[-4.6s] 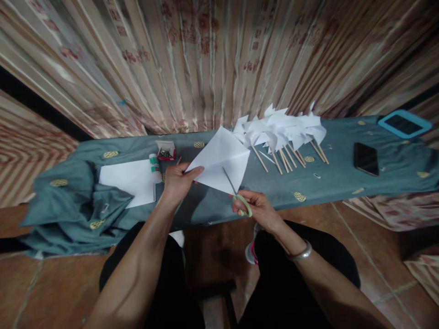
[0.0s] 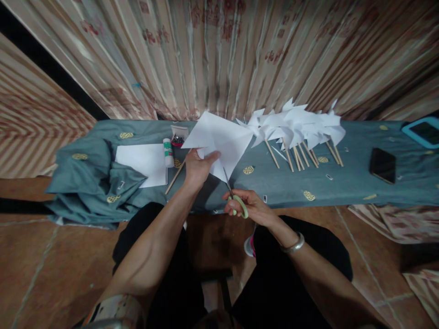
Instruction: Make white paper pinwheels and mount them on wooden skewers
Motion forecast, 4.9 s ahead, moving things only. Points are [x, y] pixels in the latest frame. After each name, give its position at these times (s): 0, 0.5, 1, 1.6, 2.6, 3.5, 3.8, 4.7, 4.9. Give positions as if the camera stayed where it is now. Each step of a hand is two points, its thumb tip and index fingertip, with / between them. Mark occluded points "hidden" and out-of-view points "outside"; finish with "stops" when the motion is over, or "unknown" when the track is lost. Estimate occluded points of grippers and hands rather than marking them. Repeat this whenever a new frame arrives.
white paper square with diagonal slits: [218, 144] [217, 144] [217, 144] [218, 145] [221, 147] [224, 149] [226, 150] [229, 154] [228, 154]
left hand: [220, 153]/[214, 149] [219, 152]/[213, 150] [219, 152]/[213, 149] [221, 154]/[216, 151] [220, 158]/[216, 157] [224, 161]/[220, 159] [225, 163]/[222, 161] [227, 166]/[223, 165] [227, 166]/[224, 164]
right hand: [226, 201]/[227, 205] [225, 202]/[224, 203] [223, 205]/[224, 202] [223, 204]/[224, 201] [225, 202]/[227, 199] [227, 199]/[227, 196] [227, 199]/[226, 195] [228, 197]/[229, 197] [227, 197]/[228, 197]

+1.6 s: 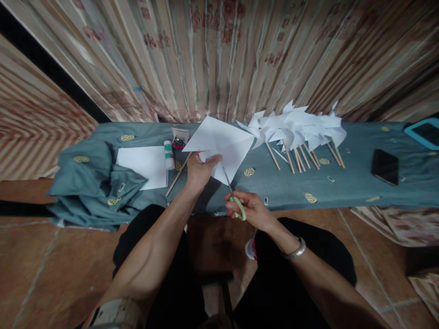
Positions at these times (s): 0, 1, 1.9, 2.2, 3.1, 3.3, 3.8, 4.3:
white paper square with diagonal slits: [219, 147] [221, 149] [225, 151] [227, 152] [230, 156] [229, 156] [228, 156] [223, 153]
left hand: [221, 156]/[216, 154] [220, 161]/[217, 159] [224, 164]/[221, 161] [226, 165]/[222, 163] [228, 169]/[224, 167] [227, 168]/[224, 166] [227, 168]/[225, 165] [223, 164]/[220, 160]
right hand: [224, 207]/[225, 203] [226, 205]/[227, 202] [227, 202]/[227, 199] [227, 201]/[227, 197] [228, 199]/[229, 200] [228, 199]/[229, 200] [227, 200]/[228, 199] [228, 206]/[228, 202]

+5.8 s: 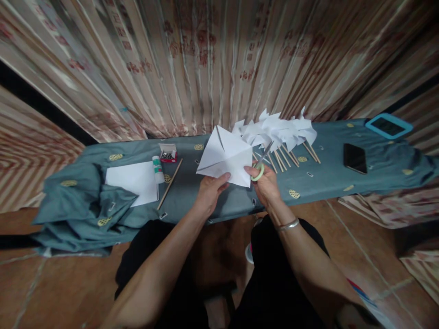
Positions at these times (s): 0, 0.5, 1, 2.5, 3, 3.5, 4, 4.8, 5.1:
white paper square with diagonal slits: [226, 157] [200, 147] [207, 150] [212, 154] [214, 155] [216, 157] [218, 159] stops
green-handled scissors: [259, 165] [236, 193] [236, 196] [234, 195] [234, 195] stops
left hand: [231, 174]/[225, 170] [209, 163]/[198, 150] [213, 167]/[204, 151] [215, 169]/[207, 158] [217, 171]/[209, 159] [219, 173]/[213, 165] [220, 175]/[214, 167] stops
right hand: [244, 167]/[250, 164] [234, 199]/[226, 197] [235, 203]/[227, 201] [230, 205]/[226, 202] [230, 203]/[226, 200] [230, 202]/[227, 200] [229, 205]/[231, 199] [228, 205]/[228, 194] [227, 205]/[228, 195]

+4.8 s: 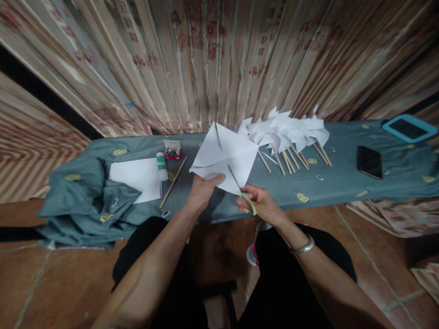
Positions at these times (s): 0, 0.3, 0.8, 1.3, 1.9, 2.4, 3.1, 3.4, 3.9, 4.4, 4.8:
white paper square with diagonal slits: [224, 158] [225, 158] [223, 158] [219, 155] [223, 167] [235, 179] [226, 164] [214, 161] [207, 151] [212, 155] [212, 156]
green-handled scissors: [242, 193] [242, 193] [242, 193] [242, 198] [281, 169] [267, 171] [257, 169] [249, 177] [236, 203] stops
left hand: [228, 175]/[221, 164] [227, 176]/[222, 166] [227, 176]/[221, 164] [223, 171]/[216, 160] [223, 179]/[216, 168] [229, 192]/[224, 180] [238, 178]/[231, 169] [221, 171]/[214, 164] [211, 165]/[201, 154] [216, 169]/[208, 158] [216, 169]/[207, 157]
right hand: [233, 207]/[234, 195] [233, 207]/[234, 196] [233, 207]/[236, 201] [236, 208]/[236, 206] [272, 174]/[268, 170] [256, 183]/[257, 173] [242, 172]/[247, 167] [236, 182]/[238, 176] [232, 210]/[227, 212] stops

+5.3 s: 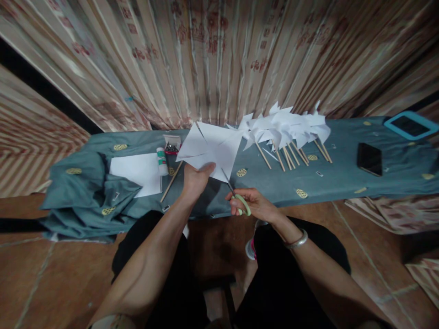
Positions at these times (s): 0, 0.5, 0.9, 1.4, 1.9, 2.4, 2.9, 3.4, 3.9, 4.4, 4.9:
white paper square with diagonal slits: [211, 150] [212, 152] [214, 154] [216, 156] [219, 158] [219, 158] [219, 158] [218, 158] [210, 163] [216, 169] [215, 171]
green-handled scissors: [235, 195] [235, 193] [235, 193] [236, 192] [236, 191] [236, 190] [235, 190] [234, 191] [258, 187] [259, 173] [255, 179]
left hand: [215, 164]/[207, 154] [217, 165]/[212, 161] [219, 167]/[215, 162] [221, 169]/[217, 163] [222, 171]/[218, 166] [222, 172]/[218, 167] [223, 171]/[217, 167] [222, 171]/[217, 166] [216, 172]/[208, 165] [218, 186]/[206, 174] outside/[104, 249]
right hand: [229, 202]/[228, 204] [229, 201]/[228, 203] [228, 201]/[228, 202] [229, 201]/[228, 200] [229, 199]/[230, 197] [227, 202]/[231, 201] [226, 201]/[233, 202] [225, 202]/[231, 202] [255, 195]/[259, 187] [260, 175]/[265, 172] [254, 178]/[259, 176]

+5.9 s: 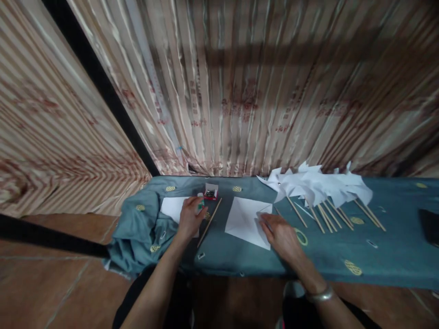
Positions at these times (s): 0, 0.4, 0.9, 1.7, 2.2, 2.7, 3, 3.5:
green and white glue stick: [200, 204] [199, 200] [248, 229] [280, 213] [271, 208] [265, 209] [263, 210] [260, 210]
white glue stick cap: hidden hidden [240, 241] [221, 216] stops
left hand: [208, 207]/[208, 198] [199, 206]/[193, 190] [248, 230]/[251, 226] [225, 220]/[225, 210] [256, 244]/[258, 224] stops
right hand: [261, 220]/[258, 214] [254, 218]/[250, 213] [252, 223]/[245, 218] [283, 200]/[278, 206] [269, 201]/[267, 205] [256, 210]/[259, 208] [253, 211]/[256, 208] [251, 213]/[254, 209]

